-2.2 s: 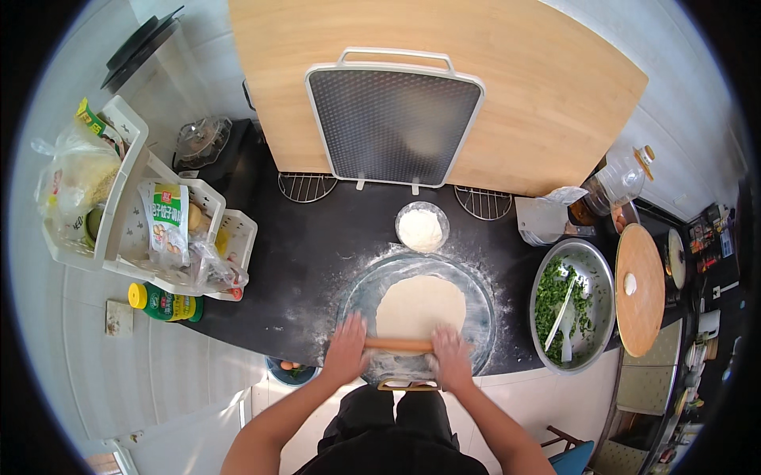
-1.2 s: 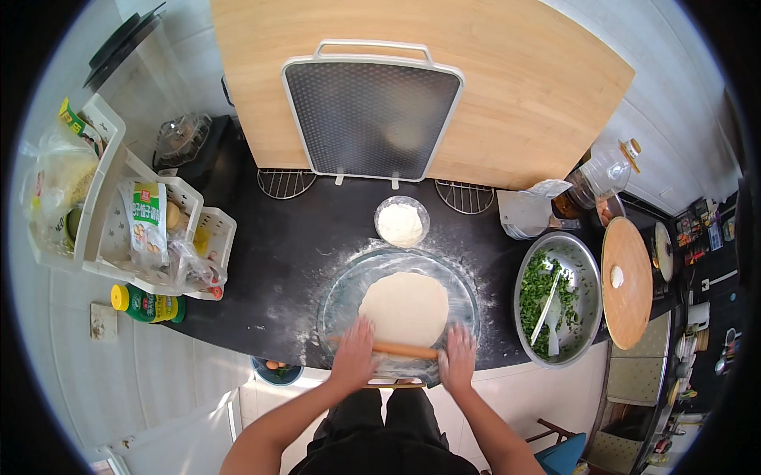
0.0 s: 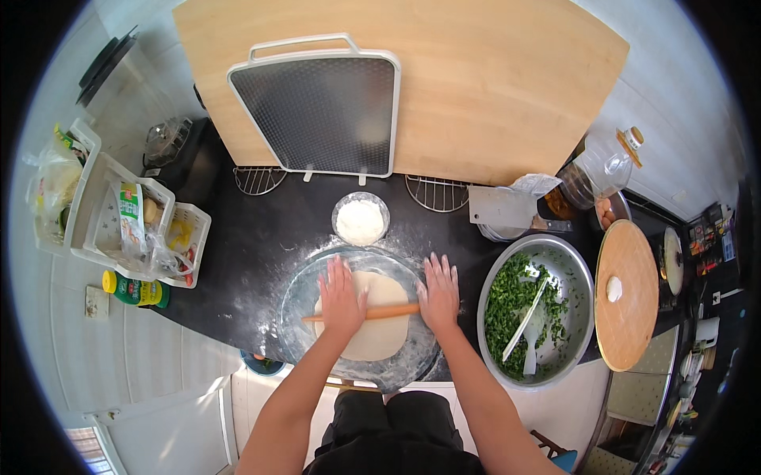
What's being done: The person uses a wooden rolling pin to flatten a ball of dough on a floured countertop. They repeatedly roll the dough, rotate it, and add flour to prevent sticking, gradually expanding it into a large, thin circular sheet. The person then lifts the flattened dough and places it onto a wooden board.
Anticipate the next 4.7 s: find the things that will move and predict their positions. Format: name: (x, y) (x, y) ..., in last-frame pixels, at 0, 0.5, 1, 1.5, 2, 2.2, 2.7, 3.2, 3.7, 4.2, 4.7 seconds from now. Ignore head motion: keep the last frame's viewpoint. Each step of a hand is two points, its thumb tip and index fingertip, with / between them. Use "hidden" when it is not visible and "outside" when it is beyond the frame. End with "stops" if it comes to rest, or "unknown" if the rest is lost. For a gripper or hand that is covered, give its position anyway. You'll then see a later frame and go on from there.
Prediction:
wooden rolling pin: (373, 313) (370, 331) (362, 337) (354, 338) (346, 331) (347, 321) (333, 300) (337, 281) (347, 271) (360, 270) (362, 275)
left hand: (367, 295)/(344, 267) (341, 317)/(326, 288) (332, 323)/(321, 291) (330, 326)/(319, 291) (320, 322)/(305, 289) (322, 314)/(309, 282) (309, 288)/(289, 261) (320, 258)/(303, 232) (330, 250)/(314, 222) (339, 248)/(319, 218) (350, 270)/(329, 246)
right hand: (421, 289)/(429, 265) (411, 322)/(419, 296) (395, 352)/(398, 335) (385, 347)/(398, 321) (377, 330)/(390, 303) (375, 314)/(387, 287) (364, 289)/(370, 264) (382, 264)/(403, 242) (399, 261)/(414, 237) (409, 261)/(425, 237) (420, 270)/(429, 248)

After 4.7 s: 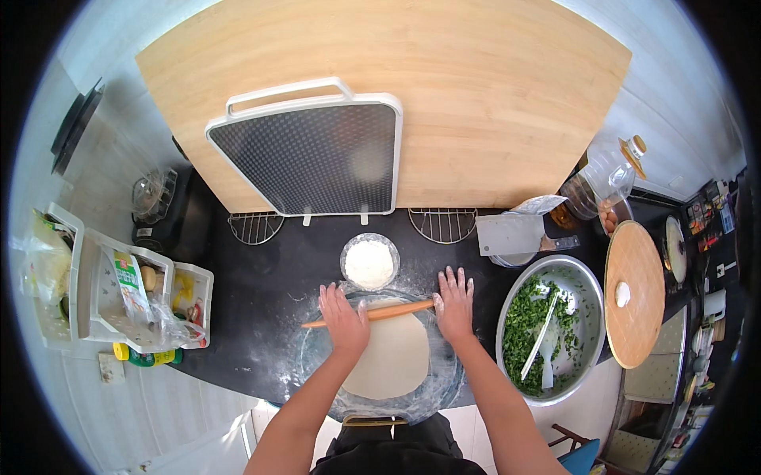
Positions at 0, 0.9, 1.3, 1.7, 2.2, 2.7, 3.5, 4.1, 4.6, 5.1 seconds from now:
wooden rolling pin: (376, 313) (416, 338) (424, 334) (434, 340) (431, 352) (437, 361) (403, 349) (405, 349) (400, 363) (393, 366)
left hand: (364, 310)/(339, 289) (397, 346)/(398, 311) (405, 328)/(404, 296) (432, 315)/(438, 285) (436, 332)/(442, 301) (443, 341)/(448, 309) (377, 338)/(365, 307) (389, 342)/(368, 315) (371, 365)/(352, 337) (363, 365)/(347, 335)
right hand: (433, 301)/(439, 278) (435, 360)/(442, 338) (438, 354)/(448, 341) (438, 364)/(451, 352) (436, 379)/(449, 365) (441, 386)/(454, 374) (429, 355)/(438, 337) (439, 335)/(447, 310) (433, 373)/(438, 354) (421, 370)/(434, 343)

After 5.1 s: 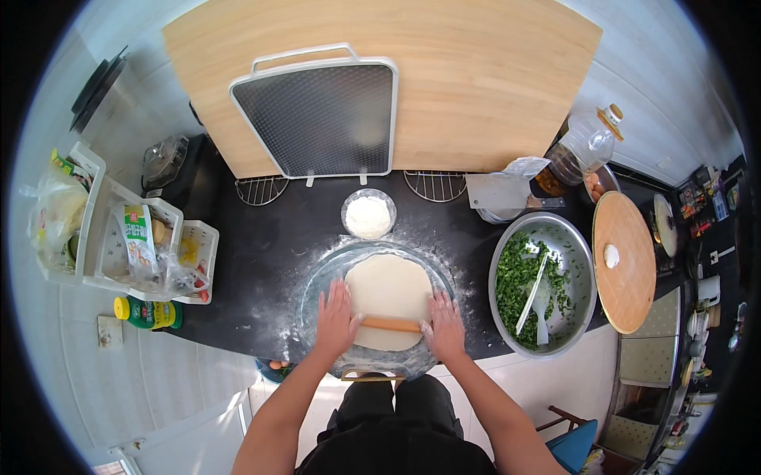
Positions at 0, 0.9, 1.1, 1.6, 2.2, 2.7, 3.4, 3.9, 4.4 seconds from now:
wooden rolling pin: (391, 323) (382, 333) (383, 325) (387, 327) (369, 308) (360, 297) (366, 294) (376, 290) (378, 285)
left hand: (362, 322)/(347, 291) (351, 323)/(340, 287) (350, 312)/(342, 277) (360, 340)/(349, 305) (358, 335)/(329, 306) (352, 315)/(323, 293) (363, 313)/(337, 288) (361, 298)/(336, 272) (364, 291)/(337, 265)
right hand: (419, 328)/(431, 301) (394, 345)/(406, 318) (388, 339)/(402, 312) (393, 338)/(400, 311) (377, 306)/(368, 281) (370, 291)/(359, 269) (388, 294)/(375, 271) (401, 289)/(396, 267) (411, 288)/(412, 261)

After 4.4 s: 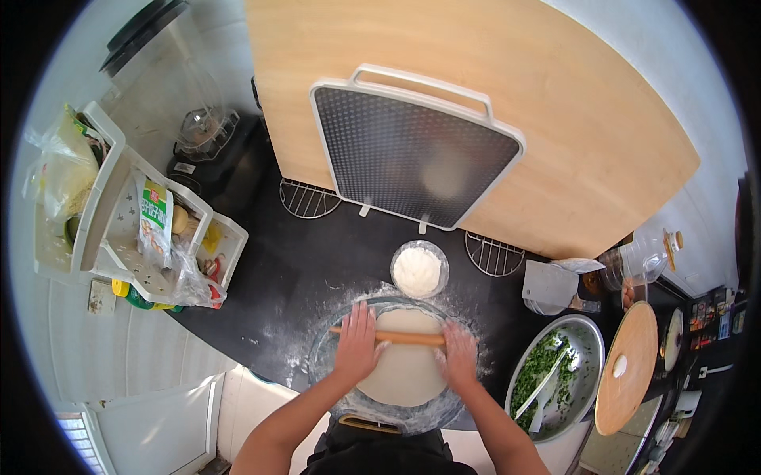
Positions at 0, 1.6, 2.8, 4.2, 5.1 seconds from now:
wooden rolling pin: (403, 337) (412, 367) (438, 387) (424, 382) (329, 388)
left hand: (388, 339)/(368, 305) (394, 383)/(397, 348) (447, 358)/(462, 329) (390, 379)/(390, 346) (301, 392)/(304, 382)
right hand: (434, 348)/(444, 323) (442, 392)/(450, 381) (433, 409)/(450, 402) (429, 389)/(450, 369) (424, 290)/(424, 286)

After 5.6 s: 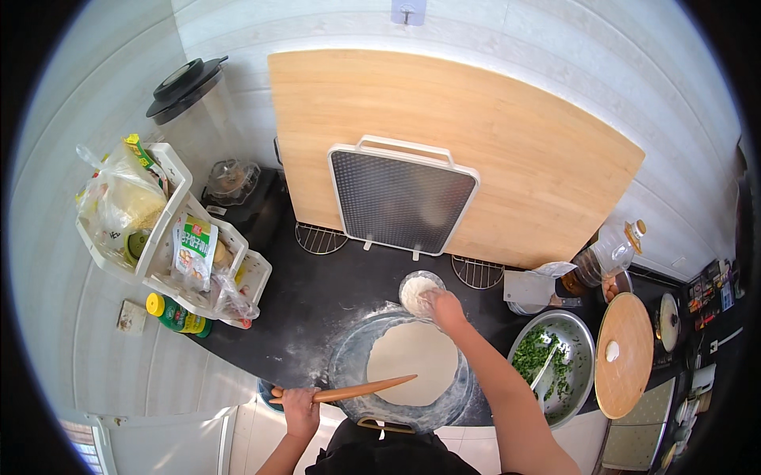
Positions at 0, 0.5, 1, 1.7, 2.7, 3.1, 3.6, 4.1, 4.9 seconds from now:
wooden rolling pin: (345, 392) (331, 379) (333, 381) (333, 384) (336, 377) (346, 379) (380, 376) (425, 367) (424, 366)
flat round dough sheet: (411, 362) (411, 362) (411, 362) (411, 362) (411, 362) (411, 362) (411, 362) (407, 359) (426, 354)
left hand: (317, 402)/(318, 391) (304, 395)/(303, 385) (304, 395)/(303, 386) (305, 398)/(304, 388) (309, 392)/(308, 382) (318, 392)/(317, 382) (359, 373)/(367, 363) (372, 371)/(359, 365) (393, 357)/(390, 351)
right hand: (420, 304)/(422, 299) (419, 343)/(416, 332) (385, 390)/(382, 367) (422, 371)/(430, 347) (407, 355)/(419, 332) (401, 408)/(394, 389) (420, 395)/(422, 380) (437, 395)/(445, 384) (442, 399)/(447, 385)

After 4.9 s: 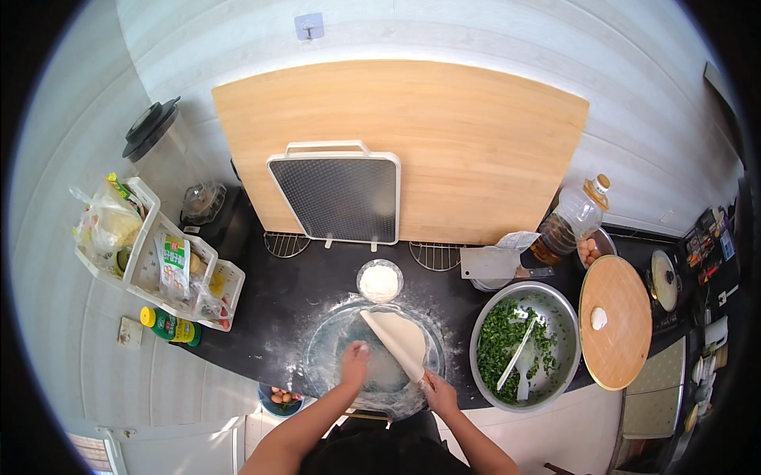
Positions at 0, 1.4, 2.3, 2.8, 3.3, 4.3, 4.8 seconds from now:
wooden rolling pin: (400, 353) (611, 358) (623, 348) (637, 350) (624, 332) (325, 382) (308, 378)
flat round dough sheet: (401, 341) (604, 348) (614, 343) (623, 342) stops
small dough ball: (598, 318) (598, 318) (598, 318) (592, 321) (589, 336) (318, 401) (299, 390)
left hand: (367, 346)/(365, 341) (589, 332)/(586, 333) (586, 328)/(584, 327) (583, 324)/(586, 312) (579, 317)/(580, 317) (310, 372)/(317, 374) (291, 365)/(297, 369)
right hand: (421, 384)/(426, 370) (606, 390)/(607, 383) (626, 376)/(631, 366) (633, 380)/(640, 371) (618, 375)/(630, 361) (393, 334)/(393, 329) (390, 288)/(386, 285)

